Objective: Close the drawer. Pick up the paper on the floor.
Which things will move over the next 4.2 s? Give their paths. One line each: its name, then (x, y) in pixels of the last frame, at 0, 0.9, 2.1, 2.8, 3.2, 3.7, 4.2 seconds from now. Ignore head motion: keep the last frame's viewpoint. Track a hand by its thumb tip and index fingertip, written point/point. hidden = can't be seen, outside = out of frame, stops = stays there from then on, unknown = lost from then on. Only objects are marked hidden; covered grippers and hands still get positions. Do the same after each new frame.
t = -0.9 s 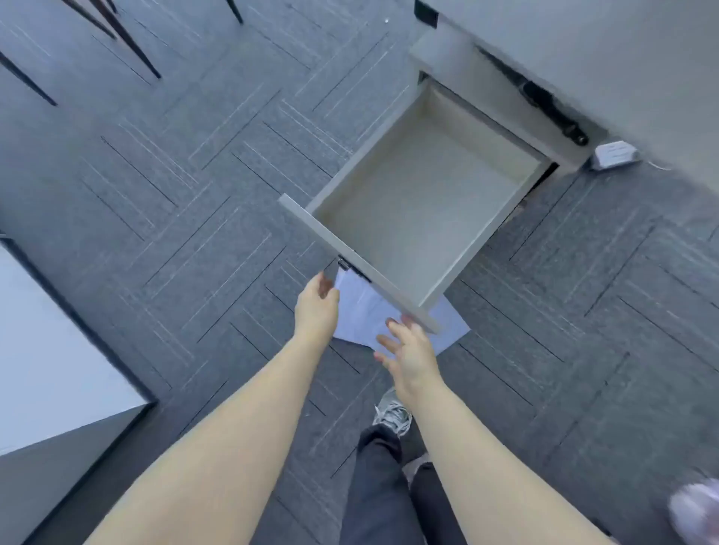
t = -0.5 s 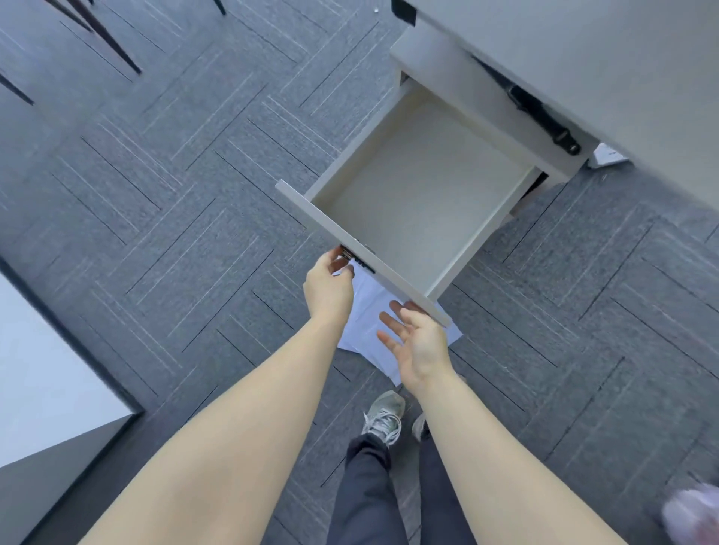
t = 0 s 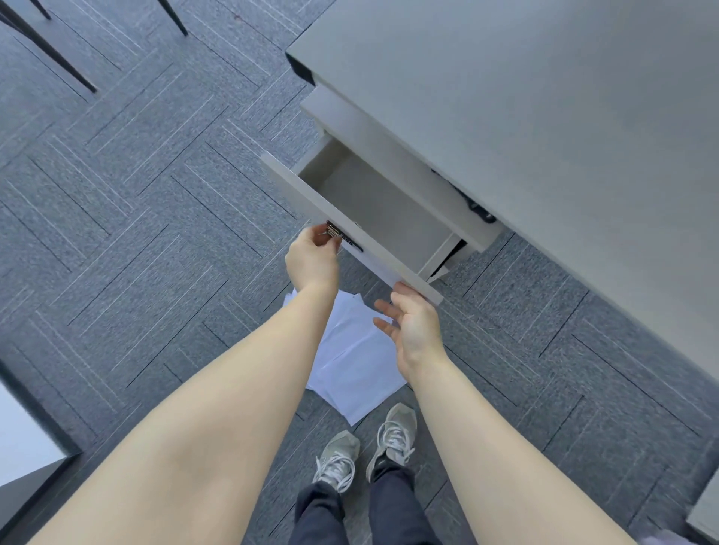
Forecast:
gray cabinet drawer: (365, 221) (394, 196) hidden hidden hidden hidden hidden
stack of white paper sheets: (352, 355) (352, 355) (339, 349) (341, 343) (337, 340) (334, 325) (335, 218)
left hand: (337, 238)/(330, 229) (374, 188)/(364, 193) (281, 329)/(277, 331) (318, 326)/(305, 314) (319, 331)/(307, 324) (309, 330)/(310, 325) (242, 261)/(246, 246)
right hand: (394, 297)/(392, 282) (434, 258)/(434, 237) (362, 384)/(373, 382) (369, 366)/(373, 366) (353, 354)/(363, 361) (346, 339)/(350, 335) (335, 296)/(336, 330)

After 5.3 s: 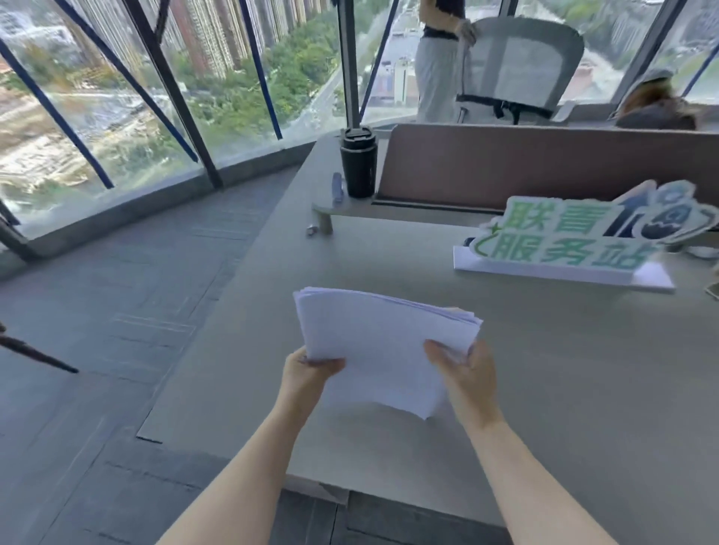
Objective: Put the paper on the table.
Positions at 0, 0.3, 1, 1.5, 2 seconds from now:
stack of white paper sheets: (382, 346) (393, 297) (393, 335) (307, 293) (291, 297)
left hand: (347, 368)/(342, 360) (346, 299)/(330, 301) (325, 340)/(329, 333) (255, 296)/(249, 292) (239, 292)/(244, 275)
right hand: (423, 346)/(434, 320) (442, 293)/(451, 300) (434, 359)/(439, 350) (355, 302)/(350, 304) (330, 301)/(336, 302)

